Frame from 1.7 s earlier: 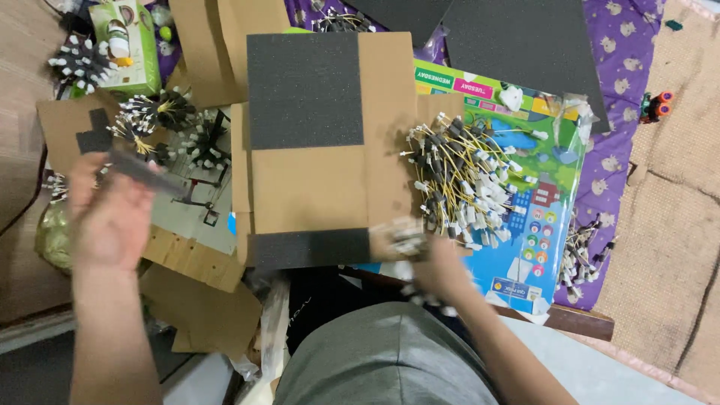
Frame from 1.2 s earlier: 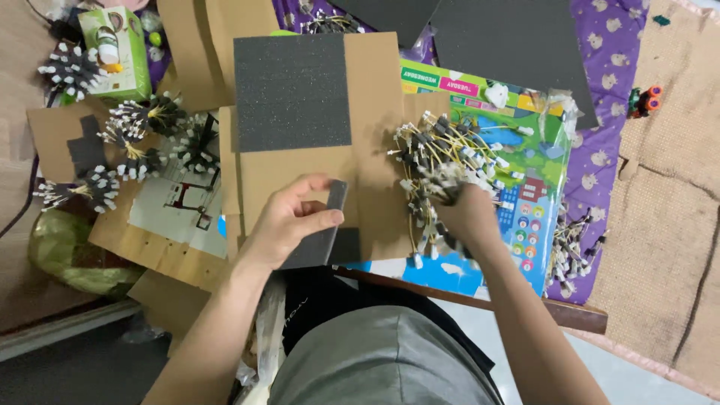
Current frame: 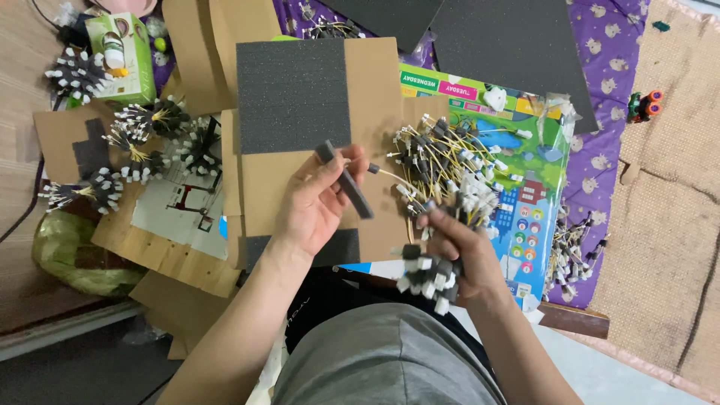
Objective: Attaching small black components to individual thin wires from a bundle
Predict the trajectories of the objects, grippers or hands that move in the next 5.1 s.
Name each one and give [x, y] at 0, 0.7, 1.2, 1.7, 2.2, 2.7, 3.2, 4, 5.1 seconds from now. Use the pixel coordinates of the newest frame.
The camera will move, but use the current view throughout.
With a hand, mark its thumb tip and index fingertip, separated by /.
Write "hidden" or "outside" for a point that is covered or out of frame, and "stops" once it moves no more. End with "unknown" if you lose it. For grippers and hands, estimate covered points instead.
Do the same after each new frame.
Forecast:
bundle of foam-wrapped wires: [452, 247] [452, 254] [455, 257] [455, 257] [457, 271] [467, 261] [469, 261] [476, 264] [385, 279]
black foam strip: [347, 182] [413, 220] [415, 219] [400, 230] [407, 220] [422, 223] [431, 211] hidden hidden
yellow wire with white connectors: [396, 180] [378, 192] [376, 187] [363, 197] [358, 260] [368, 225] [379, 187] [379, 221] hidden
left hand: [338, 159]/[340, 160] [430, 219]/[421, 229] [429, 219]/[417, 235] [432, 222]/[424, 226] [396, 203]/[412, 184] [425, 239]/[434, 189] [404, 227]/[420, 220] [413, 244]/[409, 241] [353, 254]/[348, 239]
right hand: [429, 205]/[418, 214] [442, 214]/[440, 214] [437, 219]/[438, 220] [432, 216]/[432, 210] [434, 239]/[433, 233] [439, 220]/[447, 224] [454, 217]/[460, 222] [441, 225]/[446, 229] [380, 292]/[368, 275]

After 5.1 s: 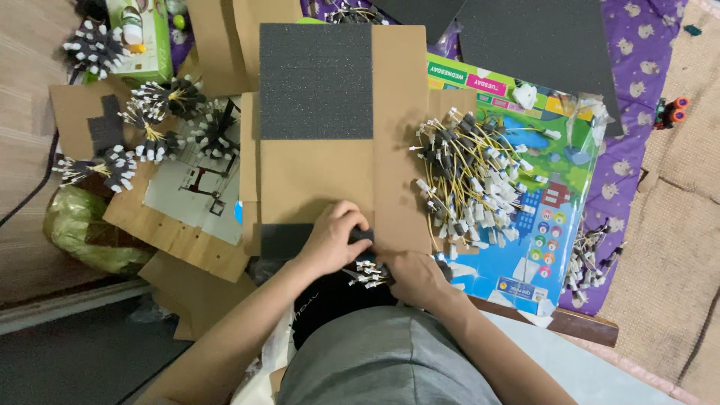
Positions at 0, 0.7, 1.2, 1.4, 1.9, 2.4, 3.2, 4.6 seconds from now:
bundle of foam-wrapped wires: [399, 272] [442, 202] [475, 199] [494, 227] [496, 246] [487, 254] [478, 270] [489, 271]
black foam strip: [360, 235] [333, 198] [375, 214] [411, 223] [424, 273] [444, 241] [426, 245] [445, 233]
yellow wire with white connectors: hidden hidden hidden hidden [464, 285] [452, 241] [398, 194] [400, 188]
left hand: [369, 245]/[364, 230] [341, 193]/[338, 151] [384, 211]/[386, 197] [423, 217]/[422, 208] [449, 258]/[449, 254] [436, 251]/[432, 247] [448, 223]/[436, 225] [426, 249]/[443, 246]
right hand: [393, 284]/[383, 267] [432, 202]/[446, 201] [448, 184]/[459, 174] [474, 203]/[480, 218] [466, 212]/[469, 216] [471, 212]/[469, 223] [453, 230]/[453, 241] [467, 222]/[461, 235]

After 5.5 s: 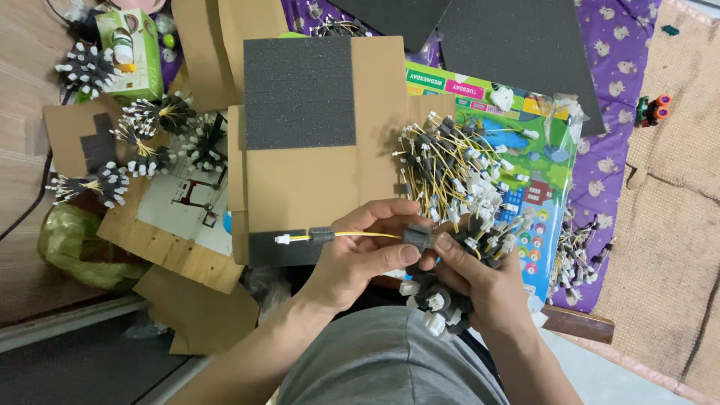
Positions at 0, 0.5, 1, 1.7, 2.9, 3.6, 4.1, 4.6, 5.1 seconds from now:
bundle of foam-wrapped wires: [464, 272] [464, 273] [462, 273] [419, 271] [485, 191] [486, 242] [482, 260] [476, 263] [479, 277]
black foam strip: hidden hidden hidden hidden [302, 209] [392, 250] [414, 249] [437, 241] [424, 236]
yellow wire with white connectors: hidden hidden hidden hidden hidden [408, 194] [406, 189] [405, 193] [366, 249]
left hand: [416, 259]/[415, 207] [409, 222]/[414, 201] [427, 255]/[427, 226] [307, 233]/[311, 209] [307, 202]/[306, 157] [416, 232]/[412, 227] [443, 227]/[432, 227] [442, 222]/[428, 205] [416, 220]/[425, 209]
right hand: [438, 236]/[434, 241] [436, 248]/[449, 241] [441, 230]/[428, 236] [393, 275]/[390, 247] [465, 184]/[487, 190] [459, 213]/[468, 233] [432, 234]/[448, 219] [432, 245]/[447, 234] [446, 261]/[439, 261]

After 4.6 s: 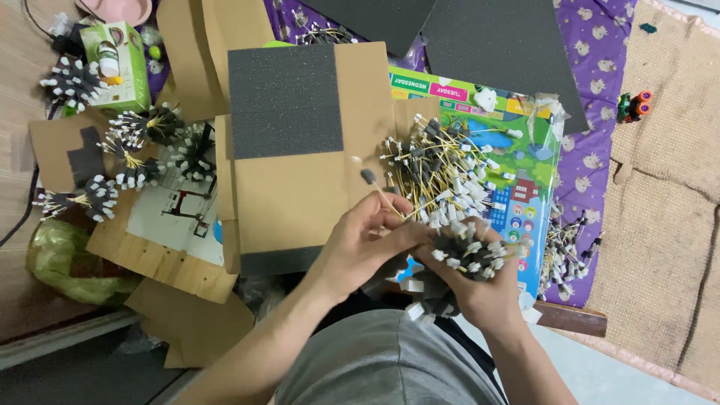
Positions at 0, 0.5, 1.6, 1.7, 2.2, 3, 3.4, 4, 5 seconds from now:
bundle of foam-wrapped wires: [461, 268] [463, 282] [477, 271] [476, 271] [467, 276] [396, 281] [369, 281] [479, 210] [481, 225]
black foam strip: [421, 247] [407, 243] [426, 226] [422, 229] [410, 246] hidden hidden hidden hidden
yellow wire with white connectors: [388, 200] [351, 258] [378, 211] [374, 213] [354, 250] hidden hidden hidden hidden
black foam strip: hidden hidden hidden hidden hidden [341, 253] [324, 253] [270, 207] [411, 208]
left hand: [423, 228]/[411, 212] [398, 228]/[406, 217] [417, 260]/[426, 215] [419, 258]/[429, 202] [415, 265]/[418, 239] [338, 270]/[340, 238] [332, 264]/[336, 253] [266, 204]/[260, 184] [422, 200]/[417, 192]
right hand: [417, 252]/[432, 240] [430, 267]/[424, 267] [440, 254]/[457, 242] [437, 255]/[447, 239] [431, 251]/[433, 243] [378, 292]/[381, 274] [354, 292]/[350, 274] [454, 210]/[465, 210] [437, 201]/[440, 196]

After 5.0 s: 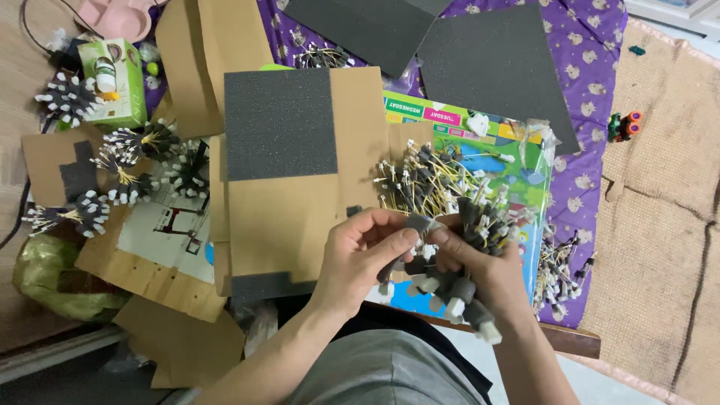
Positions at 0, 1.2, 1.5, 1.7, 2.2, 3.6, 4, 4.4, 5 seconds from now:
bundle of foam-wrapped wires: [475, 259] [481, 281] [480, 300] [480, 299] [483, 285] [484, 300] [474, 292] [454, 301] [379, 286]
black foam strip: [405, 242] [418, 240] [409, 246] [415, 240] [434, 262] [420, 258] hidden hidden hidden
yellow wire with white connectors: [377, 218] [372, 221] [349, 274] [375, 269] [388, 251] [364, 253] [382, 230] [407, 310] hidden
left hand: [416, 235]/[411, 226] [400, 260]/[400, 249] [400, 228]/[403, 219] [403, 236]/[408, 222] [426, 272]/[428, 253] [420, 286]/[424, 238] [415, 281]/[414, 283] [430, 299]/[391, 321] [336, 292]/[346, 279]
right hand: [431, 234]/[435, 228] [445, 243]/[464, 272] [433, 284]/[434, 288] [432, 282]/[435, 279] [441, 259]/[445, 253] [438, 265]/[443, 270] [445, 254]/[433, 245] [423, 283]/[401, 261] [359, 289]/[368, 280]

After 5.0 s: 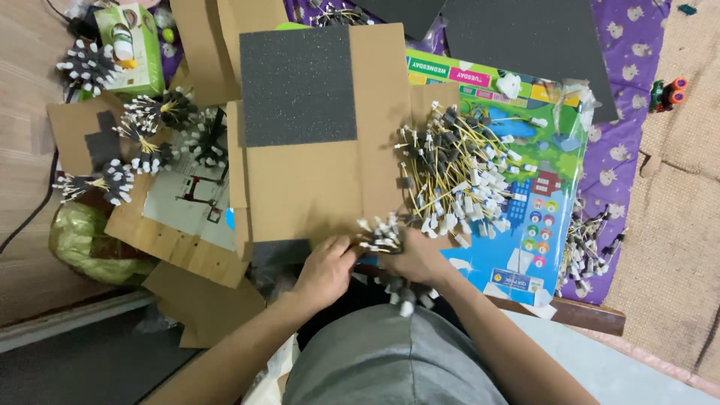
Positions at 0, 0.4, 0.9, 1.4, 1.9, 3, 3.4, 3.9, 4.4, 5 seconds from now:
bundle of foam-wrapped wires: [394, 256] [383, 254] [381, 259] [481, 202] [491, 238] [494, 259] [503, 273] [508, 268] stops
black foam strip: hidden [315, 241] [314, 200] [361, 202] [406, 223] [440, 219] [439, 233] [455, 214] [463, 229] [445, 231]
yellow wire with white connectors: hidden hidden hidden hidden [410, 180] [396, 180] [377, 226] [371, 275] [388, 285] [454, 239]
left hand: [351, 262]/[361, 249] [295, 195]/[314, 228] [284, 192]/[297, 190] [364, 205]/[357, 163] [417, 221]/[411, 208] [460, 237]/[447, 217] [437, 222]/[451, 201] [449, 238]/[464, 173] [455, 250]/[453, 193] [434, 259]/[437, 238]
right hand: [374, 259]/[383, 250] [370, 255]/[384, 247] [367, 260]/[371, 240] [470, 205]/[473, 194] [450, 218]/[462, 240] [452, 235]/[459, 228] [458, 251]/[461, 259] [455, 246]/[462, 251] [477, 219]/[470, 247] [469, 226]/[457, 244]

